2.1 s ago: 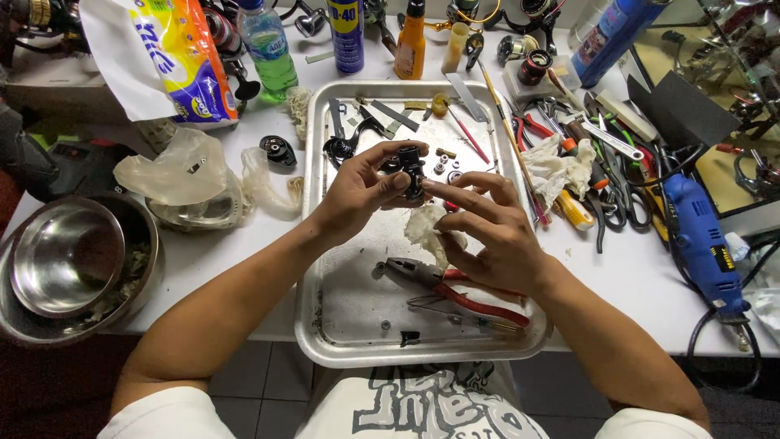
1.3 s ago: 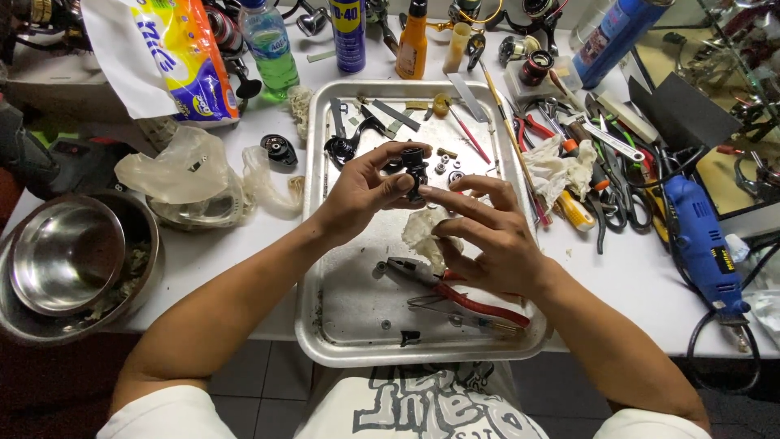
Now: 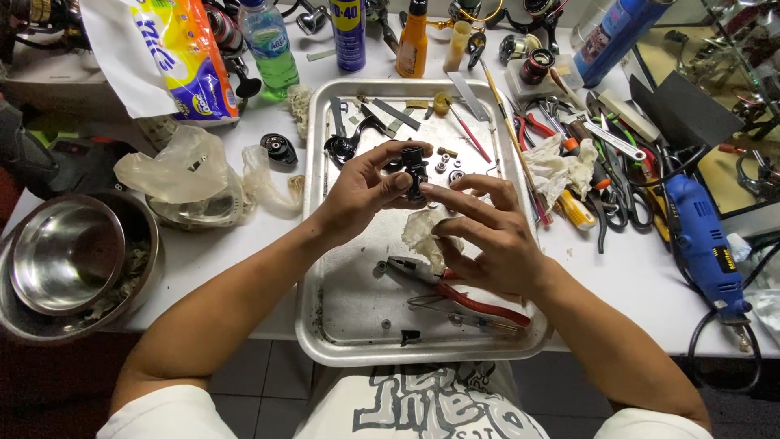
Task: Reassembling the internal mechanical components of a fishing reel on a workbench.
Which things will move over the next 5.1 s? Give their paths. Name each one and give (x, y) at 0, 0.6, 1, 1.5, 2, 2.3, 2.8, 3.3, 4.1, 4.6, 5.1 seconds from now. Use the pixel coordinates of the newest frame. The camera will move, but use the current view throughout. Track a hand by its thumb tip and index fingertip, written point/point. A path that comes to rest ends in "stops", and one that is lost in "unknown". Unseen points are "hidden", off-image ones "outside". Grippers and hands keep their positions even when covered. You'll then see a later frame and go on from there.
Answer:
black fishing reel body housing: (412, 172) (419, 187) (420, 192) stops
crumpled stained white tissue: (427, 234) (425, 236) (423, 243) (420, 251) stops
left hand: (409, 174)/(425, 144) (407, 174)/(438, 156) (408, 182)/(443, 162) (416, 192)/(449, 169) stops
right hand: (439, 230)/(435, 236) (443, 234)/(441, 240) (441, 236)/(442, 244) stops

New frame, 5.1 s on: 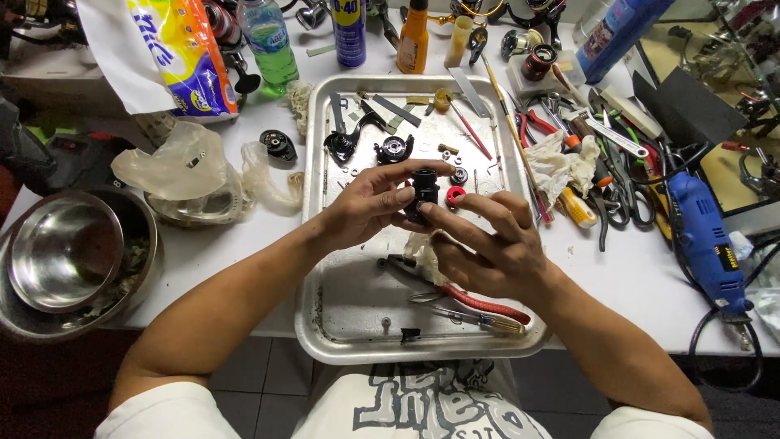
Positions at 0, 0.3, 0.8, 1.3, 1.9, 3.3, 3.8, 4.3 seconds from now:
black fishing reel body housing: (423, 195) (423, 195) (418, 192) (411, 171) (433, 191) (497, 170) (480, 196) (471, 201)
crumpled stained white tissue: (420, 251) (421, 251) (426, 261) (438, 251) (452, 250) (446, 227) (444, 211) (437, 205)
left hand: (415, 191)/(449, 167) (415, 189)/(451, 166) (406, 182)/(444, 158) (406, 164)/(423, 144) (437, 221)/(434, 154) (427, 226)/(435, 222) (436, 218)/(445, 189) (422, 200)/(430, 188)
right hand: (438, 241)/(441, 247) (437, 241)/(441, 247) (451, 244)/(446, 248) (441, 231)/(445, 232) (451, 213)/(454, 181) (483, 185)/(479, 147) (450, 206)/(450, 198) (445, 225)/(444, 192)

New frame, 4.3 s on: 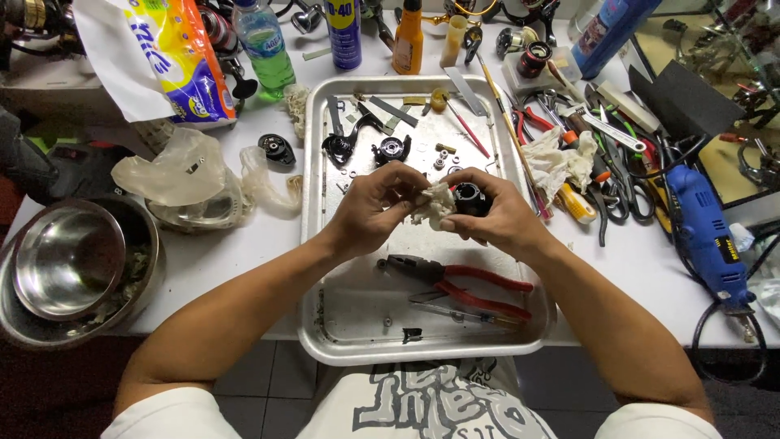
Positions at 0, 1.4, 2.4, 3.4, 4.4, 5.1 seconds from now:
black fishing reel body housing: (469, 200) (456, 223) (426, 164) (428, 173) (443, 203) (442, 199)
crumpled stained white tissue: (435, 204) (403, 253) stops
left hand: (421, 199)/(429, 188) (444, 225)/(436, 208) (408, 168)/(406, 153) (408, 166)/(405, 168) (426, 209)/(414, 207) (425, 207)/(418, 197)
right hand: (444, 224)/(442, 191) (492, 175)/(427, 183) (447, 314)/(500, 314) (433, 212)/(471, 171) (438, 223)/(441, 175) (444, 214)/(443, 171)

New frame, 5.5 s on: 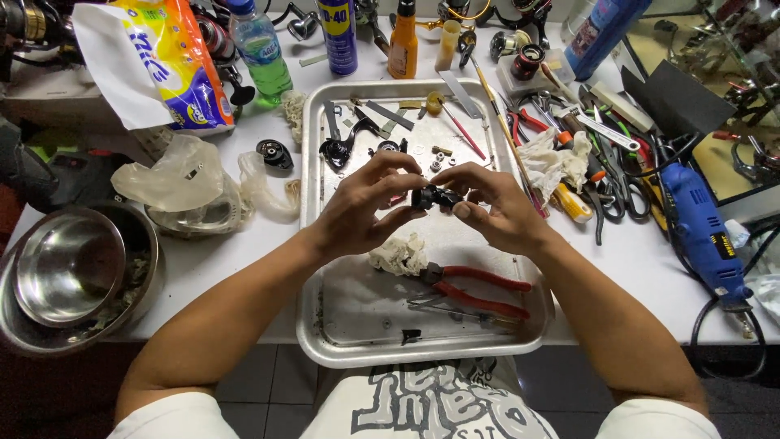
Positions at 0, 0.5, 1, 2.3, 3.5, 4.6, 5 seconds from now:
black fishing reel body housing: (435, 199) (436, 199) (435, 200) (424, 207) (420, 198) (424, 205) (416, 195)
crumpled stained white tissue: (399, 255) (399, 255) (399, 255) (455, 224) (441, 216) (443, 218) (450, 208)
left hand: (420, 206)/(429, 183) (419, 204)/(431, 181) (421, 208)/(428, 176) (426, 205)/(433, 183) (423, 194)/(423, 177) (423, 202)/(433, 180) (410, 187)/(423, 170)
right hand: (452, 203)/(433, 178) (444, 217)/(432, 186) (446, 220)/(432, 188) (437, 207)/(436, 201) (438, 200)/(427, 201) (446, 198)/(436, 198) (462, 182)/(455, 177)

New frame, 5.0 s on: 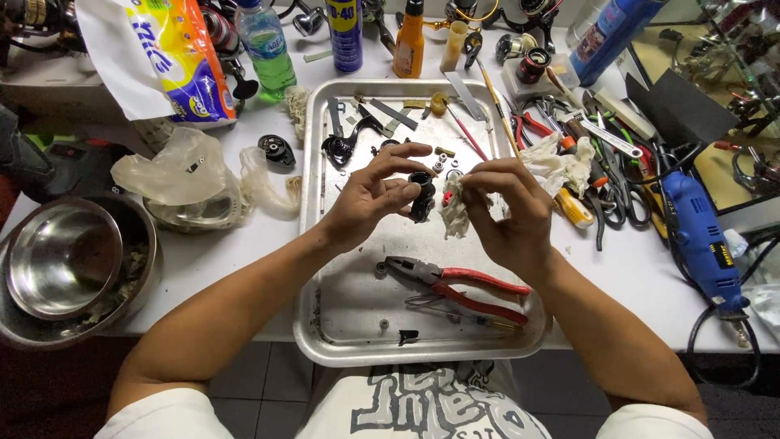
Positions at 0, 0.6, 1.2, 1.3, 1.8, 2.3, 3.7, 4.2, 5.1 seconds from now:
black fishing reel body housing: (420, 196) (406, 204) (422, 195) (420, 194) (423, 193) (420, 199) (426, 205) (429, 208) (413, 181)
crumpled stained white tissue: (455, 210) (447, 214) (442, 209) (439, 209) (466, 191) (446, 211) (445, 201) (450, 205) (458, 203)
left hand: (415, 187)/(428, 170) (395, 182)/(429, 182) (412, 189)/(429, 170) (411, 185)/(429, 168) (422, 189)/(430, 170) (427, 189)/(426, 178) (427, 194)/(432, 180) (427, 200)/(438, 179) (395, 161)/(416, 148)
right hand: (468, 184)/(461, 179) (446, 202)/(439, 194) (430, 217)/(437, 181) (421, 230)/(432, 182) (451, 190)/(442, 180) (440, 220)/(444, 203) (444, 209)/(432, 205) (454, 204)/(441, 201) (456, 203)/(443, 187)

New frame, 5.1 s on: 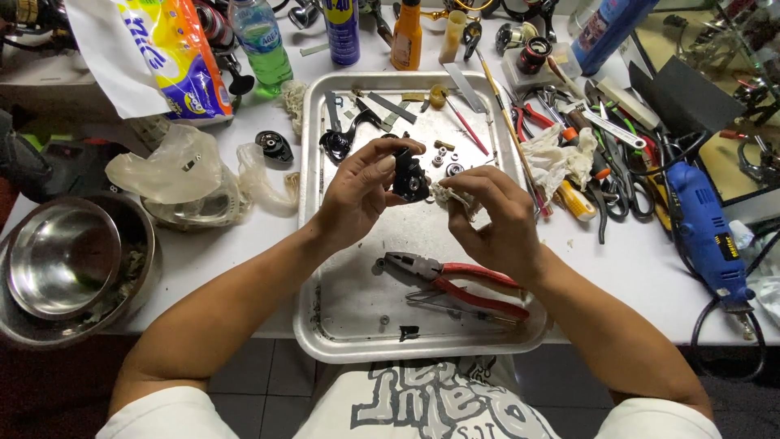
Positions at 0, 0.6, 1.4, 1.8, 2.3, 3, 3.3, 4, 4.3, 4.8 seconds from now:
black fishing reel body housing: (411, 177) (417, 193) (407, 197) (410, 217) (406, 205) (418, 184) (419, 180) (424, 191) stops
crumpled stained white tissue: (456, 199) (445, 208) (441, 200) (468, 178) (443, 202) (436, 246) (437, 226) (461, 193) (445, 193) (442, 196)
left hand: (392, 156)/(413, 143) (404, 178)/(430, 161) (393, 170)/(426, 170) (400, 191)/(432, 193) (395, 180)/(429, 176) (397, 174)/(422, 152) (407, 181)/(427, 150) (421, 193)/(434, 161) (416, 181)/(432, 158) (425, 190)/(430, 164)
right hand: (454, 198)/(441, 182) (429, 215)/(419, 183) (445, 191)/(434, 188) (459, 174)/(460, 156) (439, 203)/(450, 208) (423, 228)/(434, 231) (438, 204)/(445, 210) (441, 196)/(443, 176) (455, 190)/(437, 180) (438, 203)/(430, 195)

